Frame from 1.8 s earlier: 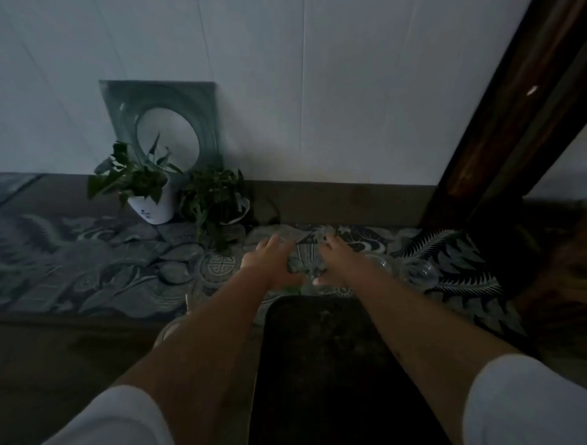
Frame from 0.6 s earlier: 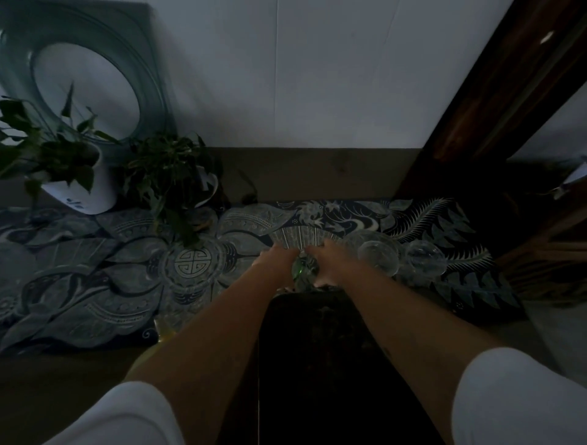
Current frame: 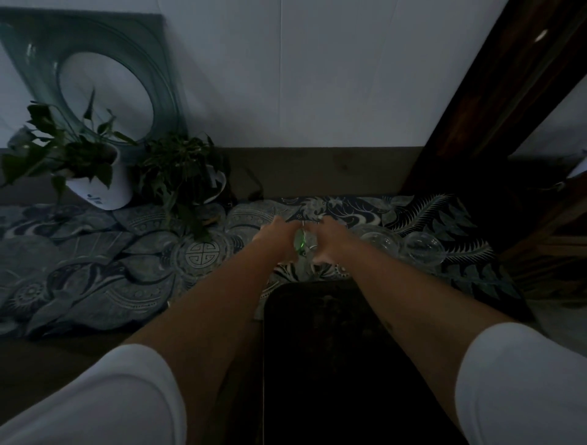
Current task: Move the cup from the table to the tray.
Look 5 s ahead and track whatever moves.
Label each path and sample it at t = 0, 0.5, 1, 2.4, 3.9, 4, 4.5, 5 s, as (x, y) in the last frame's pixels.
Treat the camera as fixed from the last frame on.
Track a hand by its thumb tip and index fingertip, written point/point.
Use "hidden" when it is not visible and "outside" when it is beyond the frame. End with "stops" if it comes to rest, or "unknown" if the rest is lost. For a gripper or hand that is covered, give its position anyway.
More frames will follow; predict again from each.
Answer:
green glass tumbler: (296, 242) (309, 265) (351, 333) (385, 391) (377, 391) stops
clear glass tumbler: (316, 243) (336, 269) (393, 333) (424, 385) (432, 385) stops
clear plastic cup: (377, 246) (377, 246) (377, 246) (377, 246) (377, 246) (377, 246) (389, 249) (384, 248)
left hand: (294, 260)/(298, 225) (310, 285)/(312, 241) (360, 359)/(351, 301) (394, 424)/(384, 353) (409, 283)/(393, 237) (400, 276)/(386, 230) (394, 271)/(393, 231) (389, 271)/(391, 237)
right hand: (313, 262)/(303, 226) (344, 294)/(326, 253) (398, 355)/(381, 314) (423, 426)/(404, 360) (418, 279)/(429, 245) (411, 270)/(423, 237) (401, 266)/(409, 227) (406, 262)/(412, 237)

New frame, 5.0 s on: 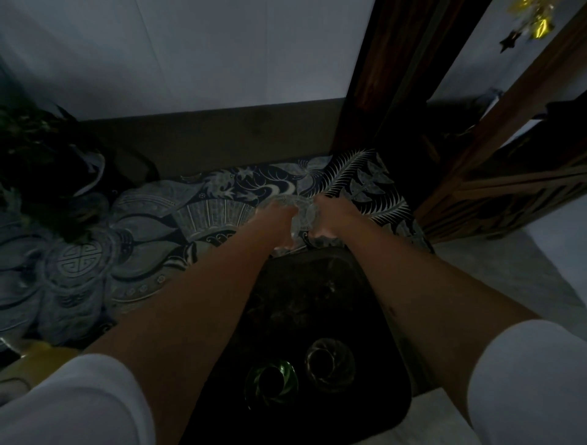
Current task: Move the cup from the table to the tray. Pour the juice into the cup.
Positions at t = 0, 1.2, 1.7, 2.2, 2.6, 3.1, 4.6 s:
clear plastic cup: (287, 223) (261, 270) (259, 312) (259, 313) (257, 311) (253, 316) (253, 316)
clear plastic cup: (317, 217) (296, 260) (298, 302) (299, 303) (301, 301) (303, 306) (303, 306)
left hand: (291, 249)/(295, 209) (270, 291)/(266, 243) (268, 330)/(270, 280) (271, 339)/(265, 281) (272, 337)/(251, 276) (279, 336)/(245, 278) outside/(36, 423)
right hand: (311, 236)/(319, 206) (294, 286)/(286, 234) (295, 329)/(279, 269) (297, 331)/(292, 271) (296, 332)/(299, 268) (293, 345)/(293, 267) outside/(91, 408)

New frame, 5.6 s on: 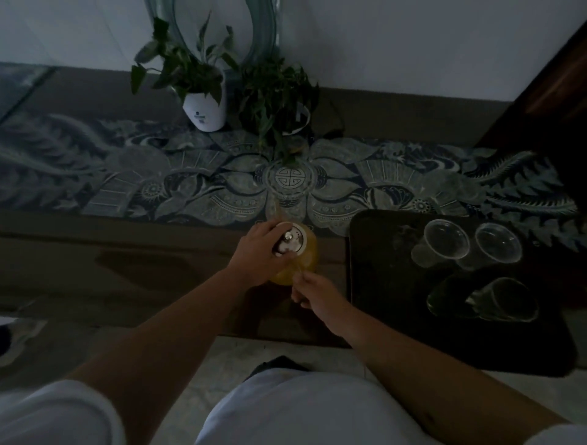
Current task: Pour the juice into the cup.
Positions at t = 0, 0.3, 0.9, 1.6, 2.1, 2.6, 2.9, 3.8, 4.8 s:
glass teapot with metal lid: (291, 254) (293, 257) (303, 257) (304, 254) (336, 235) (435, 222) (505, 222) (550, 234) (556, 236)
left hand: (296, 253)/(289, 223) (296, 264)/(287, 226) (309, 264)/(296, 234) (313, 260)/(306, 227) (348, 237)/(341, 201) (466, 218)/(458, 182) (548, 216)/(533, 177) (582, 227)/(555, 187) (586, 230)/(551, 196)
right hand: (294, 276)/(293, 293) (311, 268)/(312, 283) (322, 244)/(340, 250) (322, 242)/(340, 249) (359, 216)/(382, 227) (474, 194)/(485, 206) (551, 189)/(555, 201) outside (586, 202)/outside

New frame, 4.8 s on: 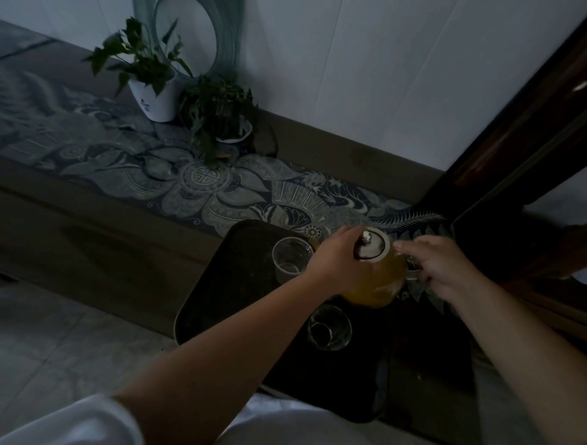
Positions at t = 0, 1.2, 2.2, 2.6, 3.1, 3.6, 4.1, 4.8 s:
glass teapot with metal lid: (371, 271) (371, 272) (380, 275) (382, 278) (384, 278) (380, 275) (382, 276) (385, 280)
left hand: (378, 264)/(366, 229) (374, 263)/(365, 231) (380, 265)/(367, 227) (384, 268)/(367, 228) (375, 279)/(367, 247) (369, 282)/(361, 245) (378, 292)/(362, 243) (377, 296)/(363, 247)
right hand: (391, 240)/(413, 252) (389, 241)/(412, 252) (396, 242)/(412, 255) (400, 245)/(427, 257) (400, 246)/(421, 257) (394, 244)/(404, 250) (397, 242)/(409, 251) (398, 245)/(414, 258)

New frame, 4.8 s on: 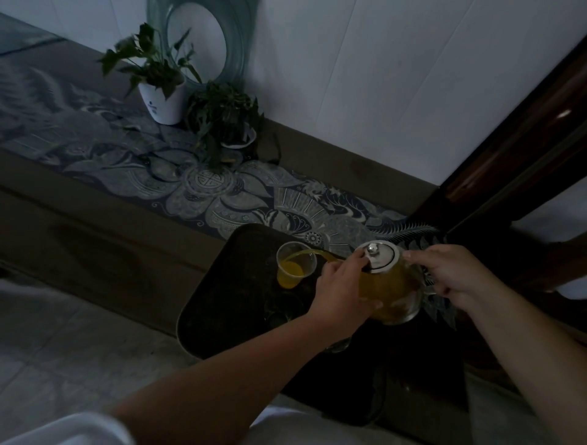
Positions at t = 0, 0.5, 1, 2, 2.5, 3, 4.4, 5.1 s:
glass teapot with metal lid: (388, 284) (391, 286) (393, 288) (393, 286) (395, 287) (394, 292) (369, 289) (411, 304)
left hand: (380, 299)/(367, 252) (388, 311)/(372, 253) (386, 314)/(370, 254) (388, 311)/(372, 251) (388, 312)/(373, 251) (385, 315)/(372, 253) (356, 318)/(359, 252) (392, 337)/(407, 264)
right hand: (400, 252)/(415, 264) (402, 251)/(424, 264) (404, 255)/(418, 264) (402, 252)/(412, 261) (403, 252)/(419, 264) (401, 257)/(421, 269) (389, 264)/(397, 281) (446, 285)/(451, 301)

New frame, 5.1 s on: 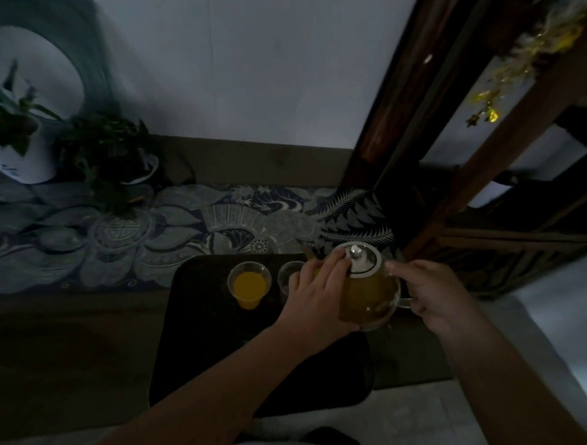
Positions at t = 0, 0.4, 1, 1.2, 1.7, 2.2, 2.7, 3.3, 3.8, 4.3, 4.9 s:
glass teapot with metal lid: (364, 288) (394, 299) (385, 305) (380, 305) (374, 301) stops
left hand: (359, 325)/(348, 253) (392, 335)/(374, 265) (390, 334)/(360, 272) (382, 333)/(354, 272) (373, 330)/(343, 269) (373, 328)/(340, 268) stops
right hand: (386, 259)/(394, 272) (406, 271)/(409, 283) (392, 277)/(403, 289) (386, 277)/(398, 289) (378, 272)/(387, 286) (373, 269)/(384, 282) (370, 270)/(382, 284) (372, 273)/(395, 285) (371, 278)/(390, 290) (370, 278)/(378, 289) (371, 278)/(388, 289)

